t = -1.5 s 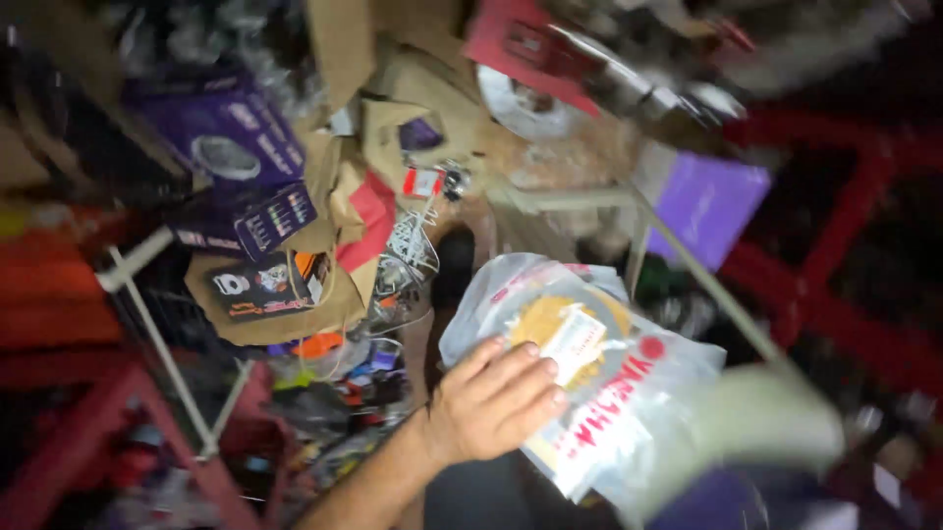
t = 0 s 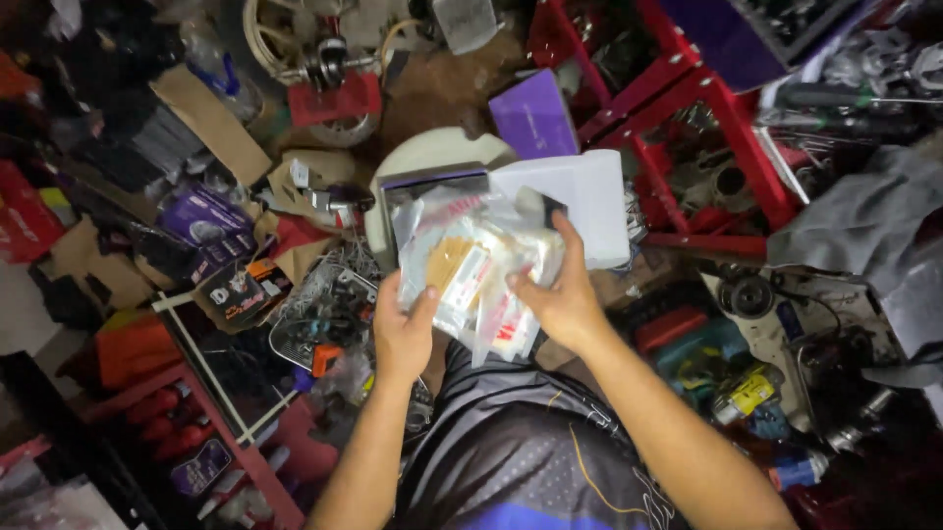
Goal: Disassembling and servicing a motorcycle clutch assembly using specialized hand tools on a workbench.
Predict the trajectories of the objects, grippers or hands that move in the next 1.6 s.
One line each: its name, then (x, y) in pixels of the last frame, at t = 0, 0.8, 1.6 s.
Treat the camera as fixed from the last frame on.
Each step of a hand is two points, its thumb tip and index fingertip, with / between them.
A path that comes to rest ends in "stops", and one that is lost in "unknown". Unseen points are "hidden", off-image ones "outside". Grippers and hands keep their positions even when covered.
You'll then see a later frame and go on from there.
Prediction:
clear Yamaha bags of clutch plates: (474, 274) (441, 245) (441, 265)
left hand: (436, 291)/(410, 274) (387, 264)/(390, 256) (372, 271)/(373, 263)
right hand: (500, 281)/(551, 216) (480, 249)/(495, 210) (500, 244)/(503, 236)

